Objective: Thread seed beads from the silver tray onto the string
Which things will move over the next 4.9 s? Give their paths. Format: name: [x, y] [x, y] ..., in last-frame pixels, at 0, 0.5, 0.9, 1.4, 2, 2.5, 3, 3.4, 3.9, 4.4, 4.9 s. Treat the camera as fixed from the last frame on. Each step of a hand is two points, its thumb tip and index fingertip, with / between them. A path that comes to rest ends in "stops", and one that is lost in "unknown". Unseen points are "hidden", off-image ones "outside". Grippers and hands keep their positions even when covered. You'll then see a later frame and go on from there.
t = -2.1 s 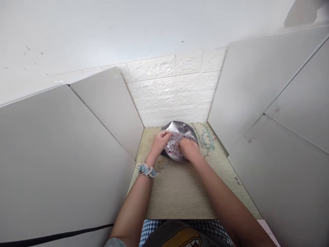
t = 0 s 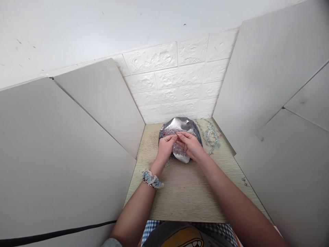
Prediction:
left hand: [178, 135]/[180, 138] [178, 135]/[181, 137] [178, 136]/[181, 138] [179, 138]/[180, 144] [179, 136]/[181, 143] [179, 137]/[182, 142] [179, 137]/[182, 142] [179, 137]/[182, 143] [179, 139]/[174, 149] [177, 136]/[177, 142] [172, 138]/[170, 144]
right hand: [179, 134]/[178, 134] [179, 135]/[178, 134] [178, 135]/[177, 135] [180, 140]/[178, 141] [180, 136]/[180, 137] [181, 136]/[180, 137] [180, 137]/[180, 137] [179, 138]/[178, 138] [180, 140]/[179, 143] [181, 139]/[179, 140] [206, 124]/[206, 125]

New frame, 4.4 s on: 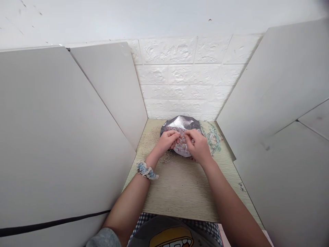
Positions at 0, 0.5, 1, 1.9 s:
thin beading string: [166, 156] [166, 154] [166, 149] [166, 155]
left hand: [182, 134]/[181, 139] [177, 135]/[174, 141] [165, 134]/[164, 138] [167, 127]/[166, 139]
right hand: [185, 136]/[183, 138] [212, 126]/[212, 127] [222, 129]/[221, 128] [193, 131]/[191, 132]

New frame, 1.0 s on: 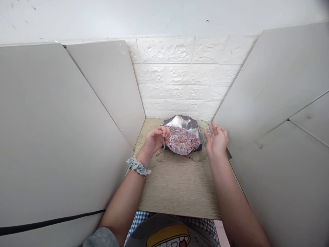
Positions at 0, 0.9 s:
right hand: [218, 128]/[218, 128] [191, 131]/[188, 132]

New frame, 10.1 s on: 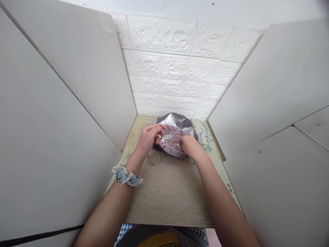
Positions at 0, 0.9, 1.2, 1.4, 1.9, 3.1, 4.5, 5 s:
left hand: [161, 129]/[162, 136] [167, 131]/[166, 139] [167, 131]/[167, 140] [166, 130]/[167, 138] [166, 130]/[167, 138] [171, 135]/[170, 144] stops
right hand: [186, 145]/[181, 146] [186, 145]/[181, 147] [185, 145]/[183, 147] [185, 146]/[183, 148] [186, 148]/[182, 149] [175, 132]/[174, 136] [173, 133]/[173, 137] [173, 134]/[171, 137]

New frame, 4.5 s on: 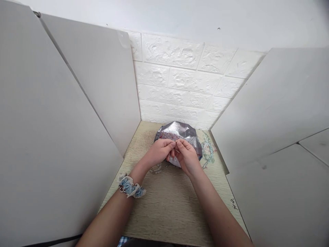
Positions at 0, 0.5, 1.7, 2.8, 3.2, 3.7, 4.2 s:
right hand: [178, 142]/[178, 145] [177, 143]/[176, 145] [177, 143]/[177, 145] [175, 144]/[174, 146] [177, 145]/[174, 147] [176, 149]/[170, 148] [177, 146]/[174, 147]

